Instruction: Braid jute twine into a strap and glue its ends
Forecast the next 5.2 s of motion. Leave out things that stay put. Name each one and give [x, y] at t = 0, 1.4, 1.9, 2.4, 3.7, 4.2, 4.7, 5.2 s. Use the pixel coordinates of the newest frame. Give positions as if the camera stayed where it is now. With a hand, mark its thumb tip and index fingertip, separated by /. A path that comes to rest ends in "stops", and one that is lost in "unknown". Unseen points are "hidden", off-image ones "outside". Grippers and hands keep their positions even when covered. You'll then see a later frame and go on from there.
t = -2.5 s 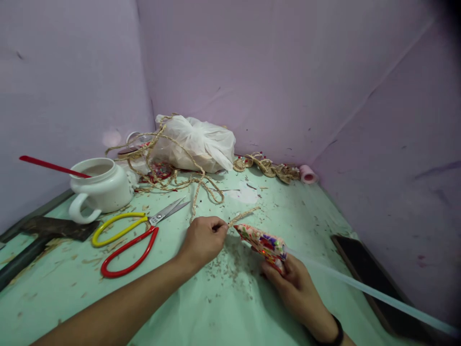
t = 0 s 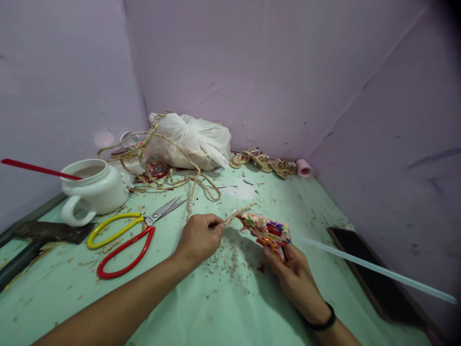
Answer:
floral-patterned hot glue gun: [269, 232] [266, 235] [264, 238] [269, 234] [277, 230] [281, 229] [281, 230] [285, 228]
right hand: [263, 244]/[258, 247] [260, 248]/[255, 241] [259, 249]/[254, 248] [264, 245]/[261, 240] [269, 240]/[264, 231] [274, 240]/[269, 233] [275, 240]/[271, 237] [278, 238]/[273, 233]

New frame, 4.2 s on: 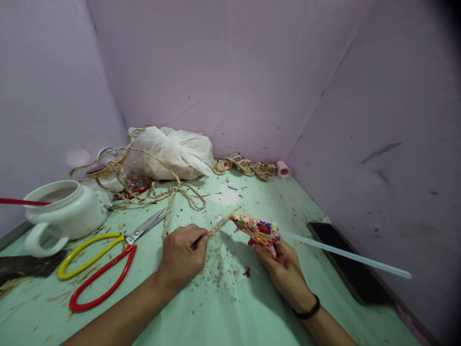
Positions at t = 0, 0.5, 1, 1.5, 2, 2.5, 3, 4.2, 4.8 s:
floral-patterned hot glue gun: [261, 232] [262, 233] [265, 231] [266, 229] [263, 231] [274, 222] [269, 225] [286, 217] [292, 236]
right hand: [255, 243]/[251, 237] [256, 244]/[254, 241] [259, 241]/[256, 236] [258, 240]/[256, 234] [258, 241]/[255, 233] [267, 234]/[264, 229] [263, 237]/[258, 229] [284, 233]/[279, 225] [291, 246]/[279, 255]

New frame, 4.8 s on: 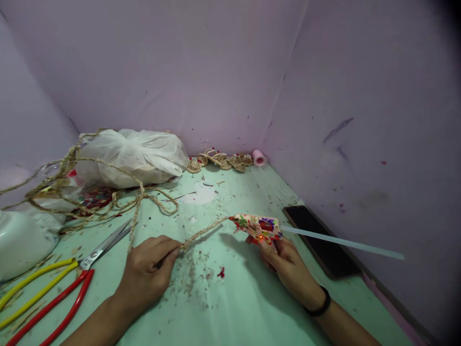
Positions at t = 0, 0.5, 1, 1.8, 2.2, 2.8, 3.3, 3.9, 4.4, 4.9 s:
floral-patterned hot glue gun: [261, 228] [260, 229] [259, 230] [262, 227] [254, 206] [239, 214] stops
braided jute twine: [185, 245] [185, 247] [184, 247] [185, 247] [182, 242] [183, 249] [190, 255] [191, 260] stops
left hand: [179, 250]/[184, 250] [180, 251]/[185, 250] [178, 251]/[184, 251] [178, 252]/[184, 251] [174, 247]/[181, 250] [179, 254]/[182, 261] [185, 260]/[190, 268] [186, 261]/[193, 271] [186, 265]/[192, 275] [187, 270]/[191, 277]

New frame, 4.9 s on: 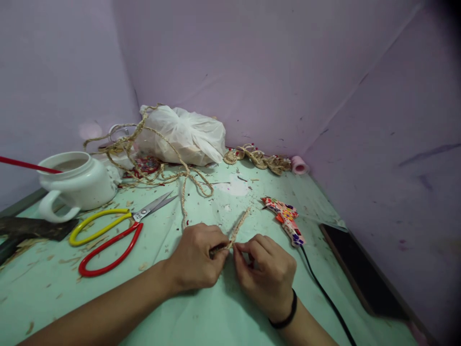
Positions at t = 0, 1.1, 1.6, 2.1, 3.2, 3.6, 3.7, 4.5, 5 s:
braided jute twine: [231, 241] [226, 241] [223, 240] [223, 241] [233, 252] [239, 237] [239, 236] [239, 241] [246, 244]
left hand: [223, 249]/[226, 256] [214, 242]/[222, 249] [212, 243]/[219, 250] [213, 242]/[221, 250] [223, 248]/[234, 246] [223, 239]/[229, 242] [225, 239]/[232, 243] [234, 247]/[240, 250] [233, 247]/[241, 242]

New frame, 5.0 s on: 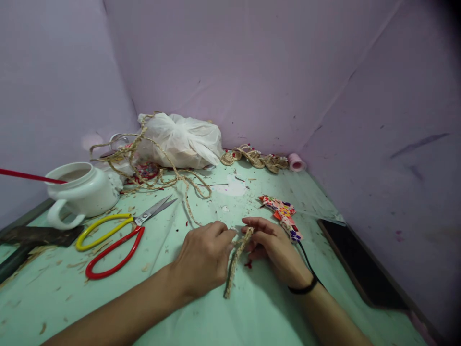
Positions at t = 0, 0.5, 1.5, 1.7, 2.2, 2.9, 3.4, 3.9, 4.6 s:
braided jute twine: [243, 242] [256, 251] [255, 245] [254, 244] [248, 246] [258, 246] [266, 260] stops
left hand: [231, 245]/[238, 240] [234, 289]/[238, 295] [229, 228]/[241, 227] [230, 231]/[239, 237] [224, 242]/[230, 247] [246, 251]/[251, 260] [254, 268]/[265, 268] [258, 262]/[264, 266] [258, 263]/[266, 262]
right hand: [248, 236]/[242, 222] [268, 247]/[264, 233] [271, 246]/[272, 237] [271, 248]/[271, 237] [272, 251]/[266, 243] [273, 254]/[266, 251] [279, 271]/[269, 266] [287, 271]/[270, 259] [275, 270]/[267, 265]

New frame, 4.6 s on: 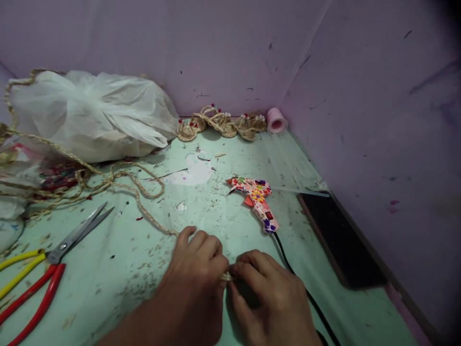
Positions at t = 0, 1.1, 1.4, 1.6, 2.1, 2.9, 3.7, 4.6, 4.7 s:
braided jute twine: [226, 277] [202, 273] [200, 273] [198, 272] [199, 272] [204, 270] [196, 274] [188, 277] [187, 276]
left hand: [217, 282]/[227, 278] [175, 263]/[175, 282] [172, 262]/[178, 268] [166, 261]/[166, 276] [169, 253]/[155, 273] [191, 249]/[171, 275] [172, 264]/[160, 284] [157, 271]/[151, 286] [156, 267]/[145, 288]
right hand: [238, 285]/[229, 281] [236, 281]/[228, 277] [235, 281]/[228, 276] [235, 279]/[228, 275] [235, 280]/[227, 276] [232, 282]/[222, 281] stops

